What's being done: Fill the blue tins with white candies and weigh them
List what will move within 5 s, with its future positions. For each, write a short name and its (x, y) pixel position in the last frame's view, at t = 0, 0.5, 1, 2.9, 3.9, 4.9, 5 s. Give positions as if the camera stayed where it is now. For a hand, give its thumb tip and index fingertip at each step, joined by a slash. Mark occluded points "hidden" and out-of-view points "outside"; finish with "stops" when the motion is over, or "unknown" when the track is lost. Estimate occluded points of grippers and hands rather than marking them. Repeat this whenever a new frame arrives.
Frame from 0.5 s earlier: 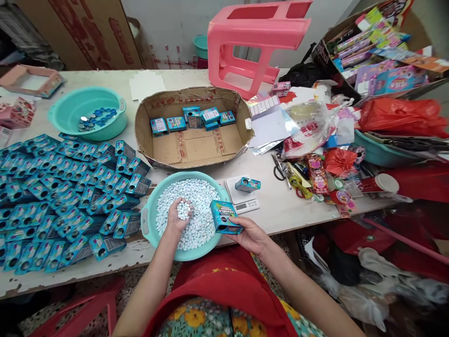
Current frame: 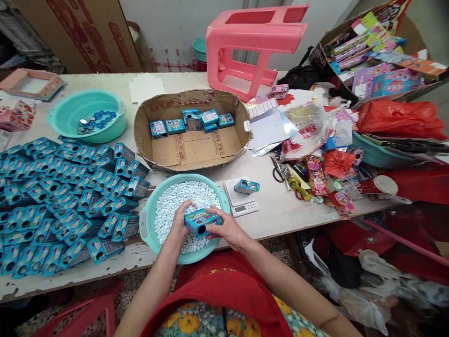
blue candy tin: (203, 222) (211, 212) (201, 217) (210, 206) (201, 216) (202, 212) (201, 210)
left hand: (192, 201)/(192, 206) (178, 197)/(179, 202) (180, 195)/(180, 200) (199, 205)/(197, 203) (176, 191)/(178, 197) (178, 187)/(180, 195) (177, 187)/(180, 195)
right hand: (205, 229)/(205, 211) (208, 220)/(210, 207) (202, 225)/(198, 214) (211, 213)/(214, 201) (202, 222)/(200, 212) (201, 217)/(199, 207) (201, 218)/(199, 207)

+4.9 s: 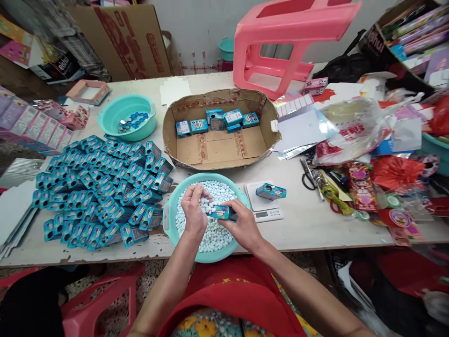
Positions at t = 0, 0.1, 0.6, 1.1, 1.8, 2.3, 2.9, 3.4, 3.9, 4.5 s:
blue candy tin: (271, 192) (271, 192) (271, 192) (271, 192) (271, 192) (264, 184) (230, 205) (225, 209) (225, 214) (227, 217)
blue candy tin: (222, 213) (222, 210) (223, 214) (224, 212) (270, 223) (295, 194) (266, 191) stops
left hand: (201, 185)/(203, 193) (201, 185)/(203, 193) (207, 185)/(205, 192) (209, 185)/(209, 191) (228, 192)/(226, 189) (267, 190)/(268, 180) (225, 203)/(226, 192) (210, 207)/(212, 201) (203, 210)/(204, 205) (200, 220)/(205, 201)
right hand: (222, 217)/(221, 207) (222, 218)/(221, 207) (224, 220)/(223, 210) (226, 217)/(228, 206) (273, 229)/(276, 215) (294, 199)/(302, 194) (238, 214)/(239, 198) (225, 217)/(224, 205) (226, 221)/(226, 209) (228, 223)/(230, 210)

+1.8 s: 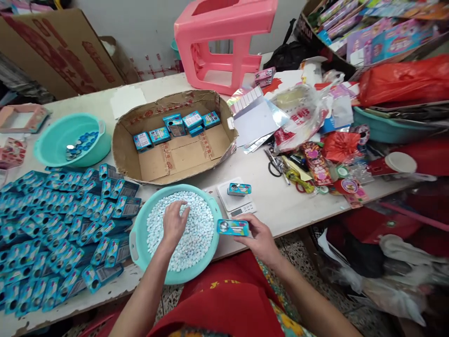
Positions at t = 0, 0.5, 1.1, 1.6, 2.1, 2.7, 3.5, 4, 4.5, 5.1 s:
blue candy tin: (239, 189) (228, 187) (192, 220) (188, 226) (189, 230) (191, 233) (135, 275) (118, 263) (105, 273) (105, 273)
blue candy tin: (233, 228) (258, 190) (232, 193) (232, 193) (232, 193) (232, 193) (232, 193) (232, 192) (195, 215) (158, 227)
left hand: (191, 205)/(190, 202) (229, 194)/(228, 183) (177, 225)/(181, 210) (167, 230)/(172, 221) (164, 233)/(166, 227) (163, 244)/(166, 222) (138, 285)/(134, 266) (121, 270)/(113, 266) (159, 221)/(169, 213) (151, 240)/(145, 226)
right hand: (234, 236)/(236, 220) (256, 196)/(264, 189) (196, 231)/(195, 213) (187, 235)/(184, 223) (189, 239)/(186, 226) (192, 240)/(193, 225) (162, 274)/(161, 242) (231, 202)/(245, 187) (190, 225)/(189, 212) (175, 229)/(177, 204)

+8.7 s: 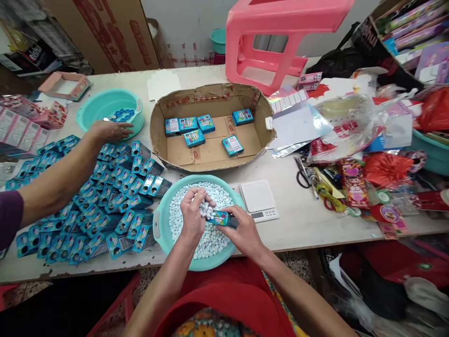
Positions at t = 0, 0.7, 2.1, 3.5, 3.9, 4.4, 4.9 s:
blue candy tin: (222, 218) (218, 217) (220, 219) (220, 222) (221, 219) (228, 207) (246, 201)
left hand: (204, 188)/(205, 195) (201, 193)/(202, 199) (192, 201)/(193, 204) (191, 195)/(198, 207) (193, 192)/(199, 204) (202, 200)/(199, 197) (215, 197)/(216, 193)
right hand: (220, 223)/(220, 211) (218, 224)/(218, 214) (223, 226)/(223, 216) (220, 228)/(221, 217) (219, 225)/(220, 214) (230, 214)/(231, 203) (249, 210)/(251, 197)

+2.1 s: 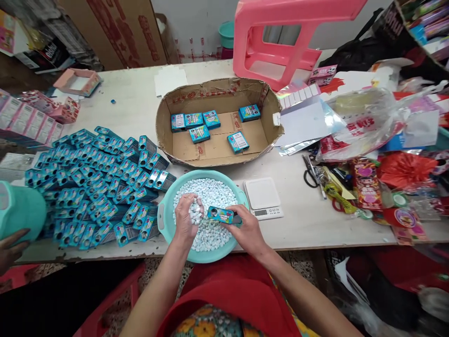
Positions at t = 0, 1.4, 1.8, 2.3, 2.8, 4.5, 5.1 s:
blue candy tin: (222, 215) (222, 217) (223, 215) (230, 204) (248, 199) (268, 188) (268, 188)
blue candy tin: (238, 142) (238, 142) (238, 142) (238, 142) (238, 142) (233, 212) (214, 220)
left hand: (195, 196)/(196, 199) (193, 189)/(200, 201) (196, 187)/(202, 198) (204, 196)/(202, 193) (218, 194)/(219, 190) (203, 200)/(203, 203) (188, 194)/(192, 200)
right hand: (225, 222)/(226, 212) (222, 223)/(223, 213) (221, 220)/(222, 210) (232, 210)/(233, 199) (251, 207)/(254, 194) (228, 217)/(234, 207) (205, 225)/(206, 214)

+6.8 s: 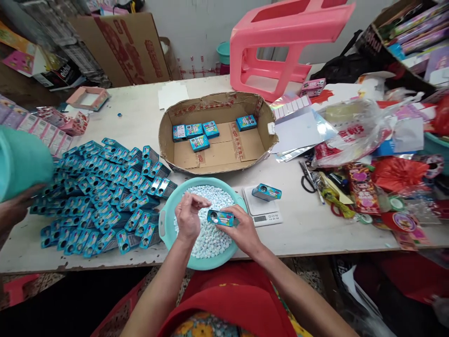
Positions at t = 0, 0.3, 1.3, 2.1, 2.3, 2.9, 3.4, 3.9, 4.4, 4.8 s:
blue candy tin: (267, 193) (267, 193) (267, 193) (267, 193) (267, 193) (267, 193) (266, 187) (258, 216) (251, 225) (249, 224)
blue candy tin: (222, 218) (230, 218) (217, 223) (216, 220) (217, 223) (276, 245) (310, 211) (270, 196) stops
left hand: (191, 193)/(204, 202) (212, 201)/(211, 200) (195, 195)/(197, 199) (201, 190)/(202, 202) (194, 189)/(197, 200) (223, 211)/(224, 207) (274, 191)/(270, 182) (268, 222)/(259, 207) (232, 207)/(235, 212) (240, 215)/(237, 209)
right hand: (219, 224)/(221, 212) (225, 224)/(228, 211) (210, 225)/(213, 214) (213, 225)/(214, 213) (215, 232)/(219, 218) (280, 252)/(282, 238) (313, 214)/(316, 206) (278, 218)/(279, 198) (251, 235)/(256, 228) (251, 235)/(253, 224)

